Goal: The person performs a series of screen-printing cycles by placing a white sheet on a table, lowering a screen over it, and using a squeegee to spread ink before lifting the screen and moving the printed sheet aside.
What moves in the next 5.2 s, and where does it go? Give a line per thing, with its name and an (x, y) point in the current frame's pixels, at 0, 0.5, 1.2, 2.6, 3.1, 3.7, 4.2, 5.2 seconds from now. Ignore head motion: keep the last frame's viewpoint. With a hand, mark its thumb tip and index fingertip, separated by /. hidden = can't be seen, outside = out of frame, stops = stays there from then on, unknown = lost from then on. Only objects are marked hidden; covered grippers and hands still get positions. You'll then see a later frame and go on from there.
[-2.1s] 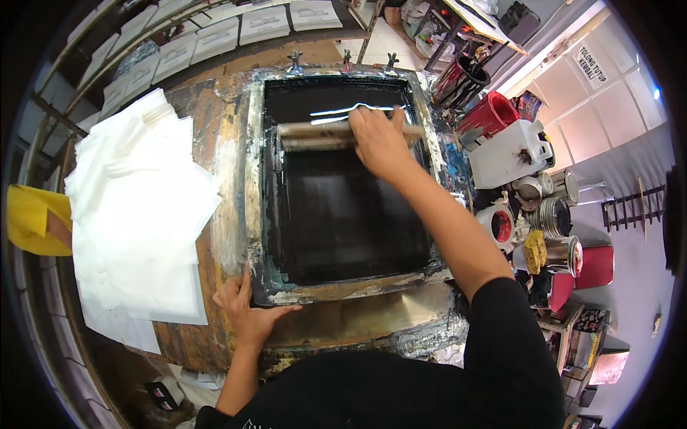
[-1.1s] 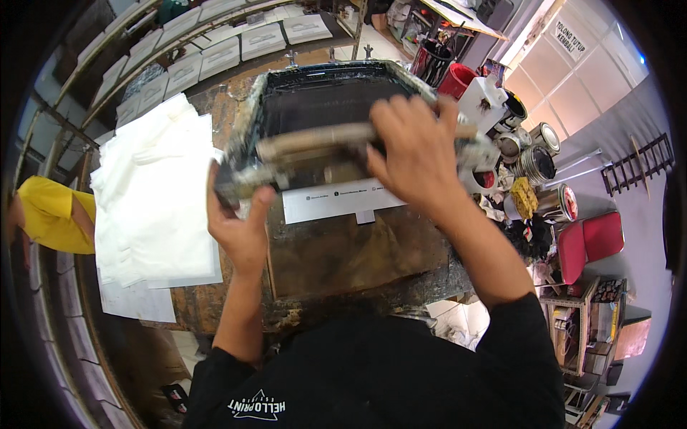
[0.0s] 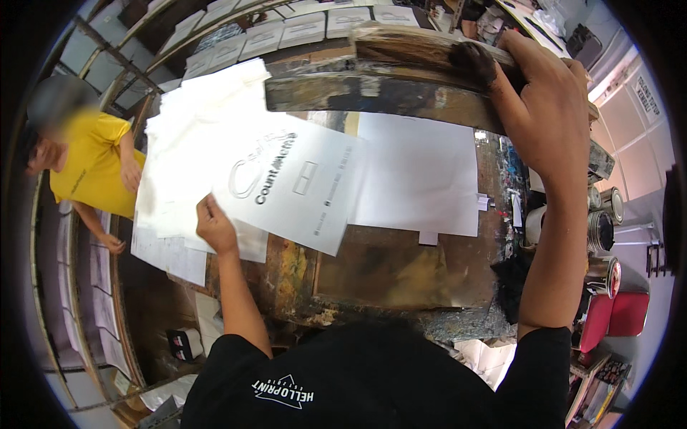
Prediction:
wooden squeegee: (451, 54) (465, 74) (459, 54) (419, 47) (470, 71) (429, 95) (423, 113) (456, 169)
ink-stained printing screen: (403, 88) (413, 88) (407, 78) (458, 85) (455, 97) (418, 164) (416, 165) (431, 139)
white sheet: (290, 180) (196, 200) (115, 247) hidden hidden hidden hidden hidden
white sheet: hidden hidden (223, 188) (416, 167) (423, 174) stops
left hand: (210, 197)/(211, 196) (156, 238)/(151, 244) (221, 191)/(193, 174) (459, 276)/(461, 216) (439, 221)/(417, 169) (350, 263)/(315, 213) (347, 267)/(316, 224) (316, 192)/(290, 156)
right hand: (490, 67)/(503, 43) (484, 82)/(507, 70) (487, 54)/(518, 52) (452, 27)/(507, 74) (460, 63)/(486, 45) (436, 105)/(433, 87) (431, 122)/(428, 105) (446, 184)/(481, 167)

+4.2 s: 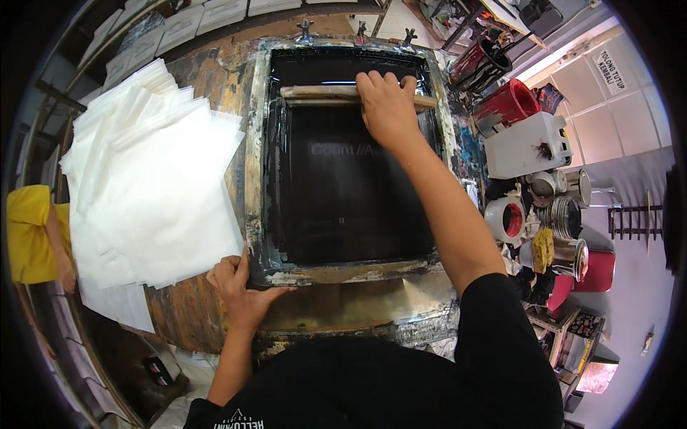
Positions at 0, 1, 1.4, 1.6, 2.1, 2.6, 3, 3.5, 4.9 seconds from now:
wooden squeegee: (357, 97) (406, 205) (427, 24) (422, 23) (433, 64) (436, 60) (446, 57) (347, 38) (361, 108)
ink-stained printing screen: (352, 161) (368, 161) (384, 83) (338, 83) (335, 104) (330, 109) (412, 118) (424, 110) (353, 161)
white sheet: (361, 187) (361, 187) (350, 168) (350, 177) (172, 232) (126, 331) (126, 331) (126, 331) hidden
white sheet: hidden hidden hidden hidden hidden (201, 205) (347, 183) (354, 168) hidden
left hand: (290, 289)/(247, 249) (228, 242)/(192, 195) (284, 85)/(282, 72) (270, 98)/(268, 83) (127, 269)/(129, 268) (296, 273)/(255, 214) (403, 275)/(394, 200) (418, 287)/(419, 218) (295, 291)/(246, 240)
right hand: (369, 106)/(363, 87) (393, 225)/(442, 199) (455, 35)/(508, 27) (470, 34)/(515, 24) (469, 80)/(508, 46) (461, 84)/(498, 47) (436, 25)/(487, 67) outside/(516, 72) (376, 118)/(369, 94)

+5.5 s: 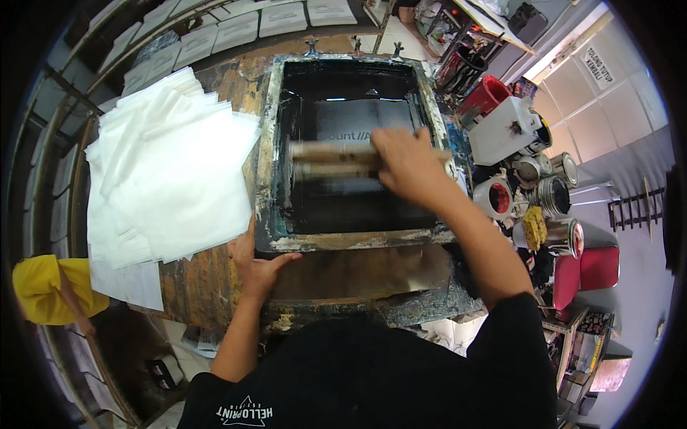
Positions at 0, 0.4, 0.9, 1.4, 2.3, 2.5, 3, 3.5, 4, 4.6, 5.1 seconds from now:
wooden squeegee: (367, 160) (383, 113) (381, 81) (378, 47) (379, 49) (377, 33) (340, 18) (394, 43) (367, 136) (353, 91) (365, 208)
ink-stained printing screen: (354, 150) (364, 124) (347, 56) (339, 87) (332, 84) (371, 71) (382, 66) (371, 80) (355, 151) (349, 157) (351, 156)
white sheet: hidden (359, 201) (352, 159) (289, 175) (148, 245) (148, 245) (148, 245) (148, 245) (148, 245) hidden hidden
white sheet: hidden hidden hidden hidden (235, 177) (340, 166) (352, 160) (354, 160) hidden hidden hidden
left hand: (299, 257)/(256, 214) (225, 181)/(189, 138) (307, 93)/(301, 90) (193, 167)/(195, 169) (325, 247)/(299, 190) (385, 251)/(369, 190) (423, 260)/(413, 198) (410, 245)/(403, 179) (303, 255)/(257, 210) (302, 267)/(260, 224) (302, 259)/(262, 219)
right hand: (383, 168)/(378, 144) (389, 115)/(416, 94) outside/(438, 36) (386, 14)/(430, 53) (396, 44)/(419, 20) (373, 11)/(428, 39) outside/(441, 39) (380, 37)/(424, 39) (377, 146)/(374, 121) (362, 101)/(358, 83) (379, 204)/(370, 195)

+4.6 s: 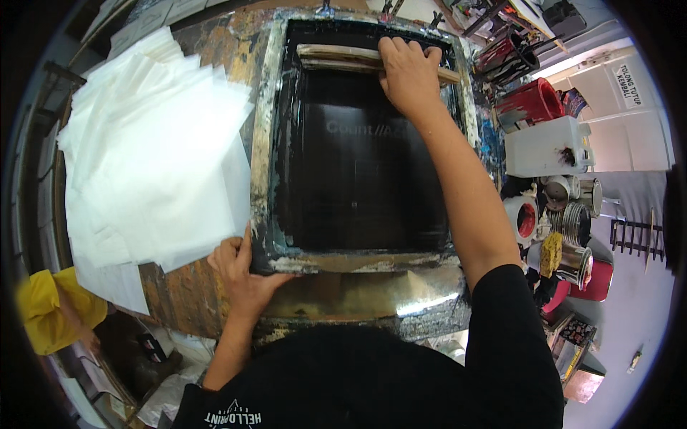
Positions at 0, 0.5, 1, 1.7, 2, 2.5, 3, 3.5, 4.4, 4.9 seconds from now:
wooden squeegee: (376, 61) (379, 219) (400, 236) hidden hidden outside (512, 28) (512, 24) (486, 12) (488, 14)
ink-stained printing screen: (363, 145) (367, 148) (389, 157) outside outside (375, 30) (428, 70) (463, 76) (374, 58) (375, 61)
white sheet: hidden hidden hidden (361, 148) (366, 144) (364, 150) (367, 152) (383, 178) (217, 221) (144, 275)
left hand: (299, 275)/(250, 224) (299, 266)/(252, 219) (288, 259)/(221, 196) (294, 50)/(297, 41) (291, 83)/(287, 78) (294, 101)/(290, 98) (290, 103)/(285, 89) (299, 117)/(297, 111) (126, 244)/(124, 239) (116, 250)/(101, 231)
right hand: (385, 74)/(385, 53) (396, 214)/(388, 204) (388, 250)/(427, 226) unknown

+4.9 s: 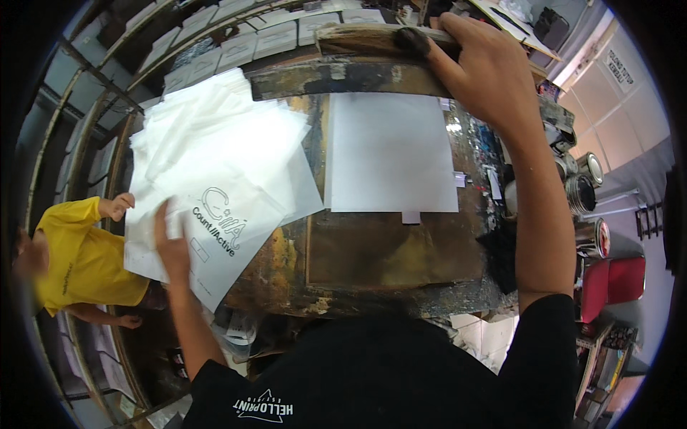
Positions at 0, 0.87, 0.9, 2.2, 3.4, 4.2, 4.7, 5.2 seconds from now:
wooden squeegee: (413, 43) (391, 28) (391, 28) (404, 177) (427, 140) (397, 8) (414, 23) (412, 21)
ink-stained printing screen: (376, 73) (417, 57) (416, 57) (394, 152) (412, 120) (408, 37) (370, 55) (377, 57)
white sheet: (215, 231) (320, 174) (320, 174) (320, 174) (320, 174) hidden hidden hidden
white sheet: hidden (397, 153) (396, 153) hidden (393, 195) (393, 151) (246, 194) (207, 191)
left hand: (185, 223)/(176, 204) (433, 247)/(430, 193) (432, 247)/(430, 194) (343, 252)/(305, 208) (318, 173)/(271, 141) (339, 95)/(334, 96) (179, 224)/(184, 229) (339, 243)/(313, 194)
right hand: (423, 43)/(440, 23) (410, 5)/(472, 59) (411, 5)/(473, 59) (417, 183)/(411, 168) (421, 145)/(443, 120) outside/(453, 24) (433, 28)/(450, 9) (426, 27)/(448, 17)

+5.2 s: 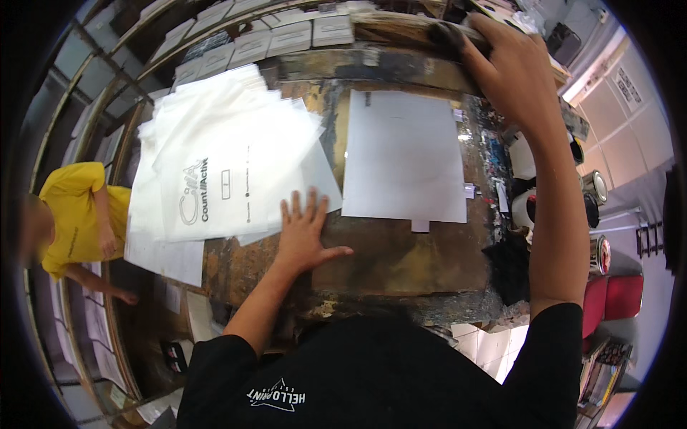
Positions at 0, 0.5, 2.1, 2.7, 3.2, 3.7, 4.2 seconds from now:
wooden squeegee: (440, 32) (411, 36) (408, 106) (417, 211) (424, 211) (443, 77) (432, 39)
ink-stained printing screen: (403, 64) (443, 71) (406, 160) (409, 161) (419, 159) (423, 105) (423, 67)
white sheet: (290, 177) (410, 161) hidden hidden hidden (424, 172) (409, 162)
left hand: (346, 248)/(323, 196) (446, 265)/(444, 207) (349, 262)/(312, 212) (345, 252)/(317, 210) (348, 237)/(315, 197) (291, 120)/(297, 111) (332, 109)/(330, 103)
right hand: (454, 40)/(474, 31) (437, 10)/(487, 67) (415, 110)/(412, 94) (428, 213)/(421, 202) (428, 223)/(424, 204) (443, 83)/(467, 70) (437, 22)/(487, 52)

